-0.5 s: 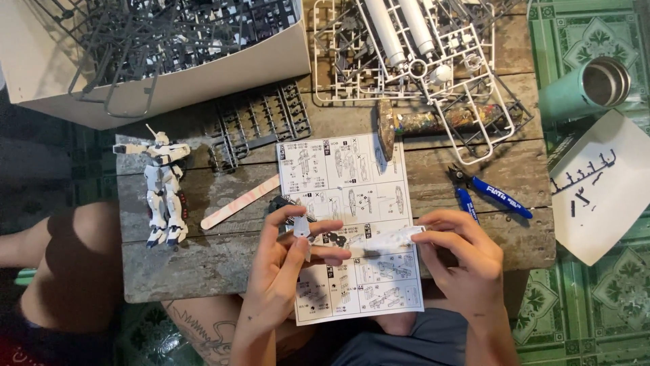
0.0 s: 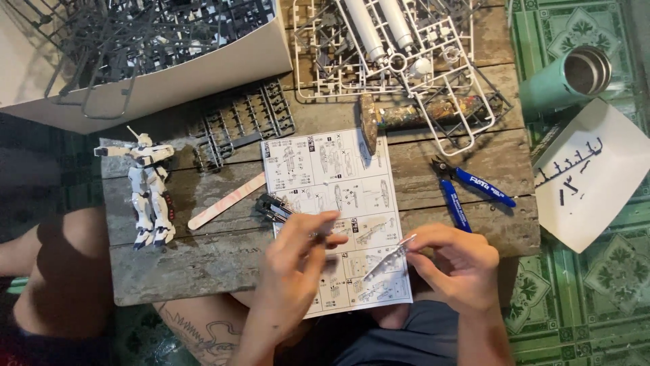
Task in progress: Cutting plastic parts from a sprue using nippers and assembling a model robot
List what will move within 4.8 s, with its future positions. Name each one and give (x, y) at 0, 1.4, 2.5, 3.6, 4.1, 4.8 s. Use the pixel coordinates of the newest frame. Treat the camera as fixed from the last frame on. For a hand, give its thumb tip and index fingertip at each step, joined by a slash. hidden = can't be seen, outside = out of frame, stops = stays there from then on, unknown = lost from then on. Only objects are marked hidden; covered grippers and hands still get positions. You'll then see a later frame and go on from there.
white armor shell with grey inner side: (319, 236) (320, 225) (318, 222) (288, 217) (295, 216) (301, 220)
small dark plastic joint piece: (328, 233) (328, 233) (328, 233) (328, 233) (343, 235) (366, 238)
left hand: (325, 244)/(342, 218) (318, 235)/(316, 207) (320, 233)/(314, 205) (291, 225)/(278, 206) (293, 223)/(280, 192) (300, 223)/(291, 205)
right hand: (408, 254)/(411, 243) (356, 204)/(352, 187) (363, 215)/(363, 208) (419, 271)/(417, 258) (333, 229)/(326, 227) (373, 242)/(376, 239)

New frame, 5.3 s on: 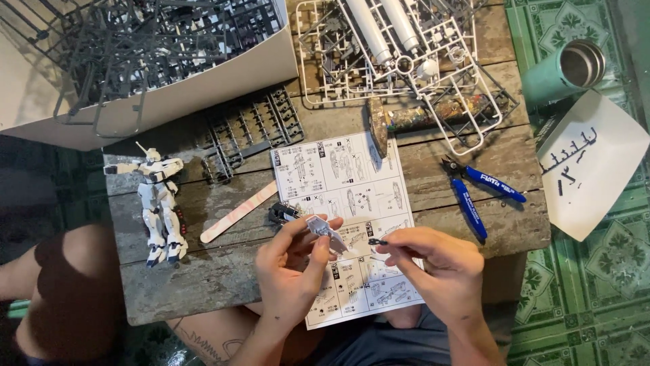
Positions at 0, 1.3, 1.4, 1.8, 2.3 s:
small dark plastic joint piece: (377, 242) (337, 245) stops
left hand: (327, 240)/(323, 222) (322, 243)/(336, 228) stops
right hand: (388, 252)/(389, 241) (346, 252)/(350, 241) (345, 250)/(349, 241) (343, 249)/(347, 240) (350, 249)/(351, 239)

